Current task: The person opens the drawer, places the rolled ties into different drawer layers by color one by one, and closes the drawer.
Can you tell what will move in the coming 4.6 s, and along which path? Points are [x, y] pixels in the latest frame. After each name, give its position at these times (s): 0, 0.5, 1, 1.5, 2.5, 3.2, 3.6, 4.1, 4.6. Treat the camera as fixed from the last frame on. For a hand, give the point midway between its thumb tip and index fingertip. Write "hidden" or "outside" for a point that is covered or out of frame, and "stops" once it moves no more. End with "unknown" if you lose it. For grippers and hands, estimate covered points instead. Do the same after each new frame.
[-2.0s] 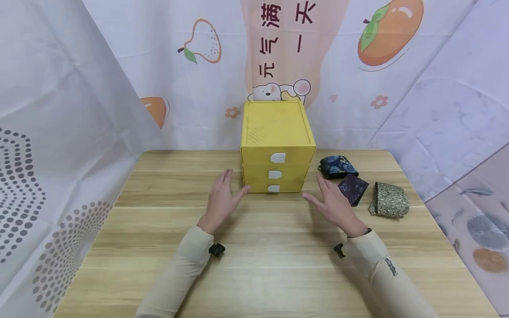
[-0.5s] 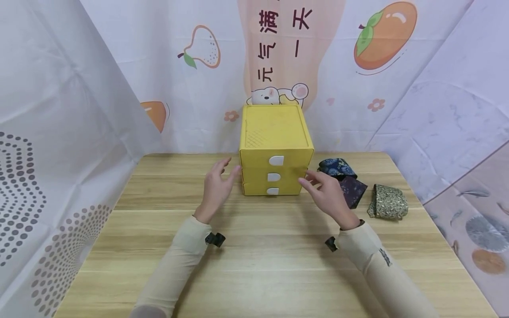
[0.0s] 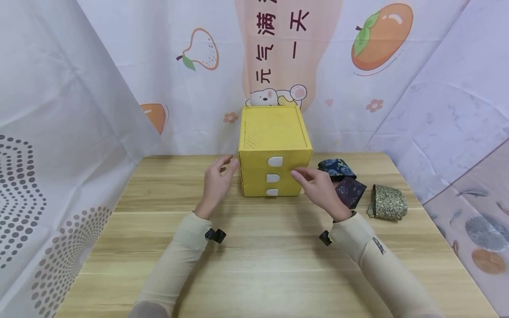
yellow drawer with white handle: [275, 160] [275, 160] [275, 160] [275, 159] [275, 159] [275, 163] [276, 168] [276, 174] [277, 181]
left hand: [232, 158] [235, 152] [235, 148] [238, 147] stops
right hand: [291, 172] [284, 169] [276, 168] [272, 163] [271, 164] [272, 167] [272, 171] [274, 178] [275, 186]

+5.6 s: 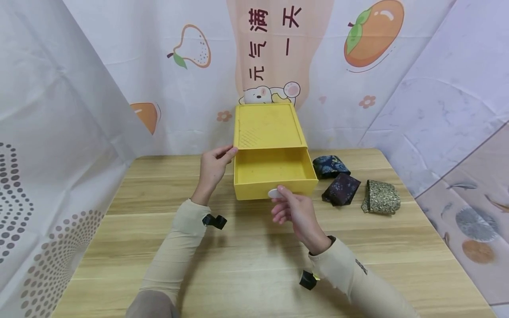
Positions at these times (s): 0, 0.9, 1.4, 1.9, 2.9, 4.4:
right hand: [273, 196] [274, 197] [277, 198] [282, 203] [306, 210] [340, 187]

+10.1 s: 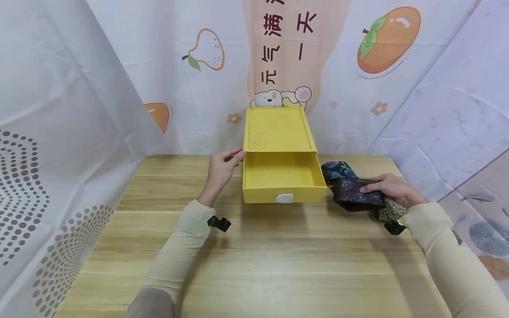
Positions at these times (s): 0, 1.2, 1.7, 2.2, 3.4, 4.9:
dark purple floral rolled tie: [358, 194] [369, 175] [371, 167] [373, 153] [340, 137] [289, 156]
right hand: [362, 186] [372, 168] [373, 158] [378, 145] [347, 127] [292, 149]

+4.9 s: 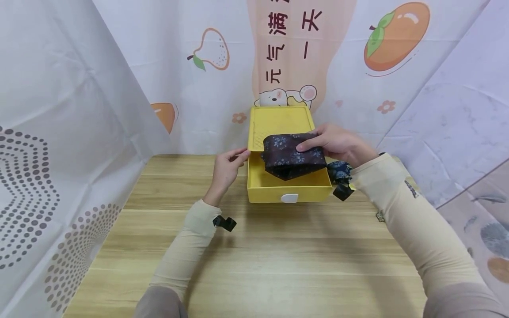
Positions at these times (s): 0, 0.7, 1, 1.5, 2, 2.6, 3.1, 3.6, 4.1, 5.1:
dark purple floral rolled tie: [293, 155] [282, 166] [281, 169] [283, 174] stops
right hand: [297, 148] [284, 161] [282, 165] [287, 172] [293, 176] [289, 167] [280, 171] [282, 172] [288, 171] [319, 165]

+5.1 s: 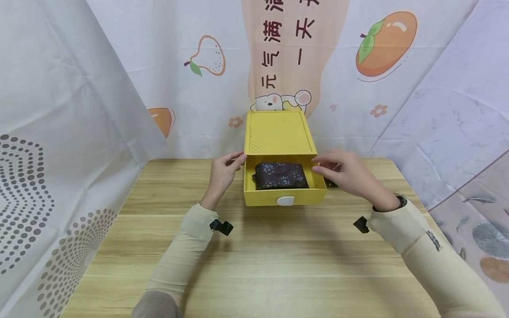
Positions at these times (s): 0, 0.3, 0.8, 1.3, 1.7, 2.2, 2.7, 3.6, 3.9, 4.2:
right hand: [313, 168] [318, 172] [323, 182] [324, 192] [308, 205] [291, 212] [283, 208] [281, 203] [281, 202] [280, 199]

